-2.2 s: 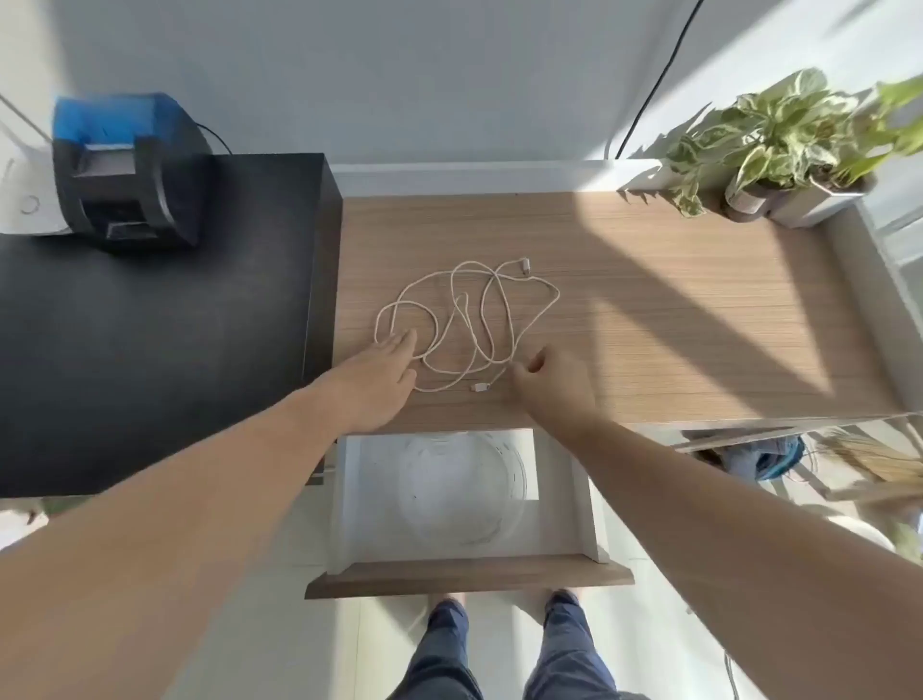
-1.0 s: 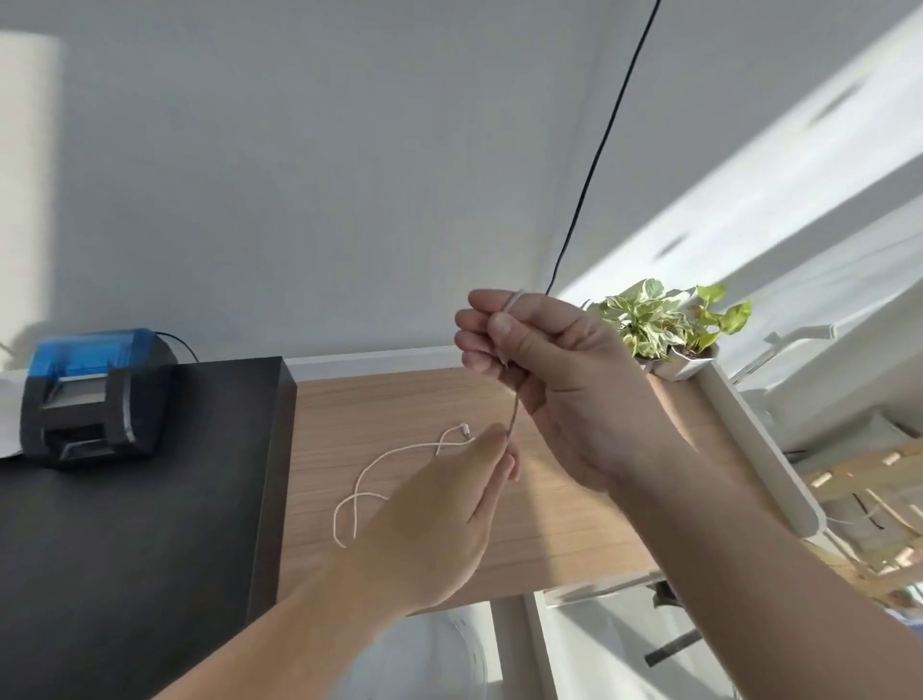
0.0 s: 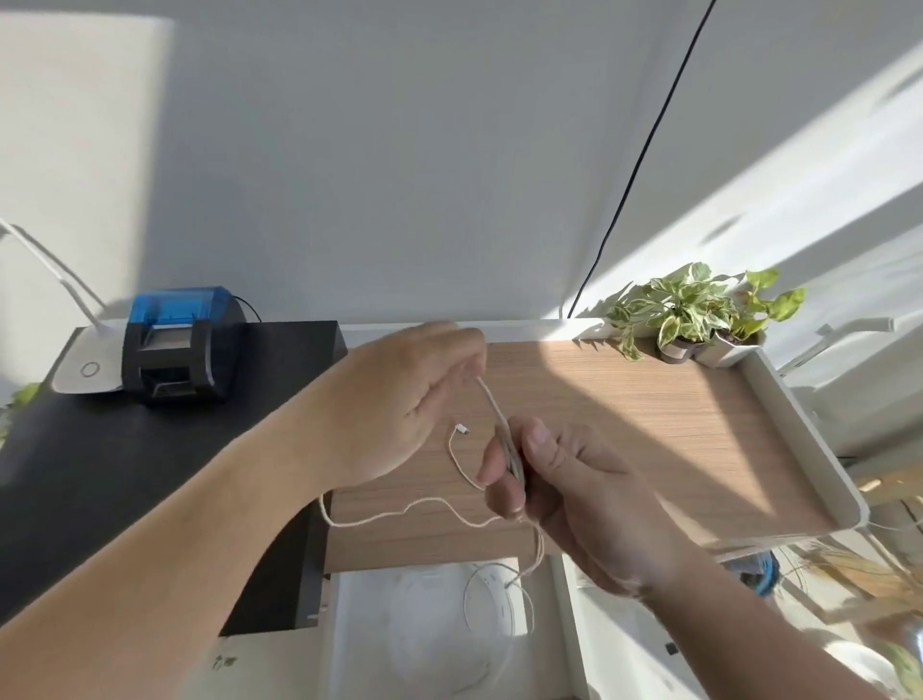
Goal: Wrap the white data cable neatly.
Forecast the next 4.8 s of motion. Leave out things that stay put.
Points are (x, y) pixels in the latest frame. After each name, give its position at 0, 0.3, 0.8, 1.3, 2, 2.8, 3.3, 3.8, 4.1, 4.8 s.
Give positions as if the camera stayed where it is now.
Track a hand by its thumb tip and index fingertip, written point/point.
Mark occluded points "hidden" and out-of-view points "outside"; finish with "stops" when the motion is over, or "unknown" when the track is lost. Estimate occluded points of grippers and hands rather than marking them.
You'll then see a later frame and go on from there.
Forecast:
white data cable: (508, 465) (545, 407) (561, 356) (514, 454) (521, 466) (539, 464) (538, 489) (574, 382) (526, 520) (516, 517)
left hand: (477, 359)/(459, 394) (543, 468)/(515, 518) (524, 441)/(501, 502) (484, 367)/(469, 426) (501, 347)/(458, 399) (511, 402)/(515, 472) (532, 423)/(483, 453) (573, 518)/(539, 569) (526, 461)/(493, 486) (526, 475)/(481, 493)
right hand: (515, 425)/(478, 478) (520, 326)/(504, 345) (557, 341)/(508, 345) (507, 435)/(456, 464) (531, 428)/(490, 485) (549, 453)/(489, 504) (542, 455)/(498, 496) (560, 382)/(525, 376) (533, 497)/(488, 539) (518, 478)/(490, 536)

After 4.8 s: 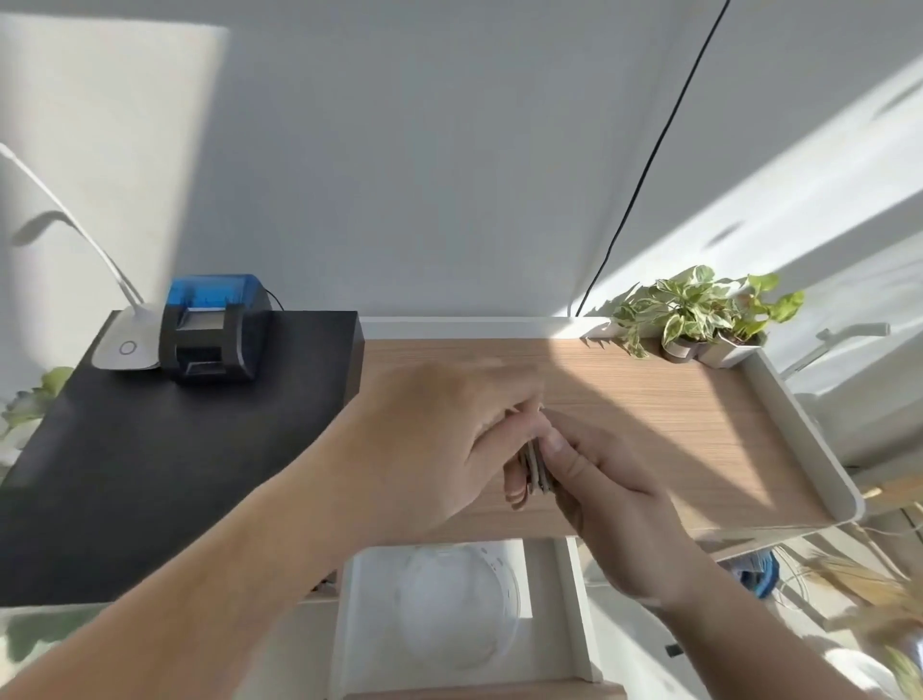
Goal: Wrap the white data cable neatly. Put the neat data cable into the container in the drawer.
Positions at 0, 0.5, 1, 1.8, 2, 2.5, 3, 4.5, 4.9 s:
white data cable: (537, 462) (632, 355) (514, 508) (523, 492) (502, 539) (461, 613) (457, 599) (457, 612) (457, 612)
clear round plastic lid: hidden hidden hidden hidden hidden hidden hidden (450, 556) (450, 606)
left hand: (550, 413)/(510, 431) (576, 513)/(550, 559) (519, 415)/(514, 441) (525, 437)/(501, 477) (500, 489)/(480, 525) (443, 610)/(443, 607) (430, 621)/(432, 568) (392, 542)/(397, 547) (401, 609)/(393, 628)
right hand: (540, 427)/(512, 480) (646, 337)/(582, 346) (519, 501)/(472, 524) (535, 464)/(527, 472) (512, 532)/(509, 536) (470, 606)/(474, 606) (480, 602)/(474, 595) (505, 552)/(498, 536) (508, 595)/(516, 612)

